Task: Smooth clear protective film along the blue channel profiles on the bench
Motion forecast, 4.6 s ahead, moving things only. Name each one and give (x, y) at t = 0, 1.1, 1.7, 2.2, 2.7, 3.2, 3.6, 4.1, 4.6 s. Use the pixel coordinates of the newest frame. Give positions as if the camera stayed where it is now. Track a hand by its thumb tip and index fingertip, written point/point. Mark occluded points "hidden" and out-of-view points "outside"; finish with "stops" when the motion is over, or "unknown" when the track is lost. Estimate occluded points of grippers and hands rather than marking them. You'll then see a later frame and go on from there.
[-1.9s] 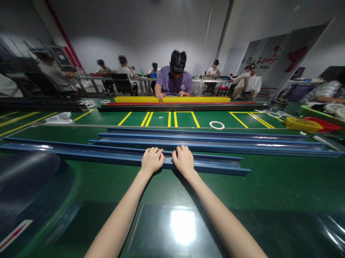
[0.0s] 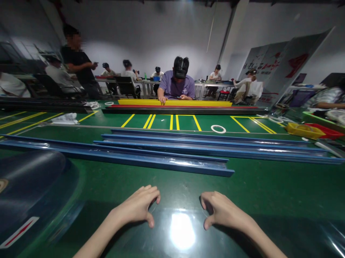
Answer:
clear protective film sheet: (170, 231) (171, 235) (172, 208) (167, 172) (163, 157) (161, 159) stops
left hand: (156, 225)/(156, 206) (159, 212)/(152, 208) (152, 182)/(145, 183) (139, 155)/(137, 157) (142, 144)/(139, 139) (176, 162)/(176, 153) (168, 161)/(168, 153) (155, 156)/(155, 150) (164, 159)/(164, 151)
right hand: (210, 218)/(207, 212) (205, 217)/(205, 210) (227, 185)/(230, 188) (225, 160)/(226, 162) (204, 155)/(208, 157) (199, 152)/(201, 155) (206, 163)/(206, 158) (183, 166)/(187, 155) (193, 164)/(193, 157)

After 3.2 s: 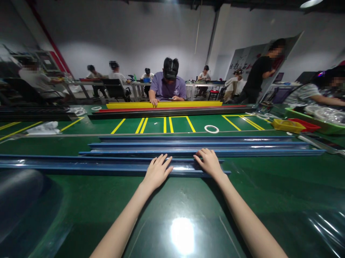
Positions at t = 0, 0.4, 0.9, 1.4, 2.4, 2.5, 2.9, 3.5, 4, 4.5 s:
left hand: (173, 167)/(172, 158) (164, 168)/(164, 159) (150, 164)/(149, 157) (160, 166)/(158, 157) (168, 172)/(167, 161) (166, 170)/(163, 161) (172, 173)/(171, 161) (157, 166)/(154, 160) (164, 166)/(163, 155) (158, 169)/(157, 158)
right hand: (195, 156)/(197, 158) (202, 166)/(203, 161) (179, 171)/(183, 159) (190, 169)/(189, 161) (213, 173)/(212, 165) (209, 175)/(208, 165) (207, 177)/(206, 164) (211, 175)/(210, 166) (204, 179)/(203, 165) (211, 175)/(211, 164)

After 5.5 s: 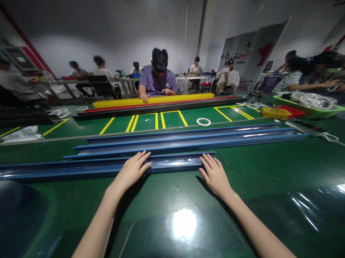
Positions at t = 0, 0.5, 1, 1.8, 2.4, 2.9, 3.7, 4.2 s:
left hand: (149, 164)/(149, 154) (151, 168)/(151, 158) (149, 166)/(147, 156) (151, 172)/(153, 163) (172, 173)/(175, 164) (174, 172)/(178, 164) (176, 171)/(180, 164) (180, 168)/(183, 163)
right hand: (200, 169)/(200, 158) (201, 169)/(200, 158) (197, 172)/(196, 159) (200, 170)/(199, 159) (212, 157)/(209, 153) (220, 152)/(217, 157) (215, 155)/(217, 160) (215, 156)/(218, 161)

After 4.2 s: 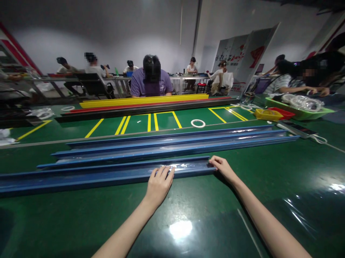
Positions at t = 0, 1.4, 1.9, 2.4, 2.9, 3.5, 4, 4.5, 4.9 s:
left hand: (172, 175)/(175, 169) (171, 174)/(170, 169) (172, 174)/(169, 173) (172, 174)/(169, 173) (172, 174)/(169, 174) (172, 175)/(167, 176) (172, 175)/(167, 175) stops

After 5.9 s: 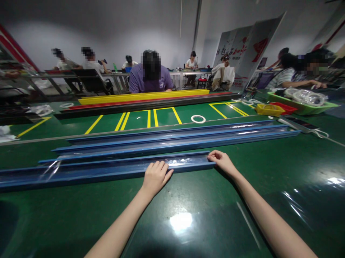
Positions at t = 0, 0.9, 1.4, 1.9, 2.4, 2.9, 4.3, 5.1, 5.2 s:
long blue channel profile: (62, 174) (62, 174) (62, 174) (58, 176) (67, 174) (68, 174) (68, 173) (71, 175) (74, 173)
clear protective film sheet: (135, 167) (136, 167) (135, 166) (133, 166) (133, 165) (131, 166) (128, 166) (131, 168) (134, 166)
left hand: (172, 170)/(166, 171) (172, 169)/(167, 166) (171, 169)/(167, 168) (168, 169)/(161, 167) (156, 172)/(147, 169) (156, 172)/(146, 173) (156, 172)/(148, 167) stops
right hand: (208, 157)/(209, 158) (209, 157)/(209, 158) (219, 150)/(216, 153) (180, 158)/(180, 156) (180, 158)/(178, 154) (180, 158)/(178, 154) (180, 158)/(178, 154) (182, 157)/(181, 154) (186, 156)/(184, 153)

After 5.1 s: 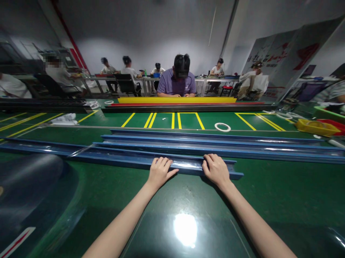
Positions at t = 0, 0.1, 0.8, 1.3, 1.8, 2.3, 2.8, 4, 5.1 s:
long blue channel profile: (114, 157) (116, 156) (126, 157) (126, 157) (126, 158) (127, 157) (132, 155) stops
clear protective film sheet: (157, 161) (160, 160) (169, 161) (168, 161) (170, 161) (174, 160) (178, 159) (171, 159) (171, 159)
right hand: (205, 161)/(204, 158) (209, 161)/(207, 158) (225, 161)/(221, 157) (224, 161)/(221, 158) (201, 159)/(201, 158) (205, 156)/(204, 155) (215, 156)/(212, 153) stops

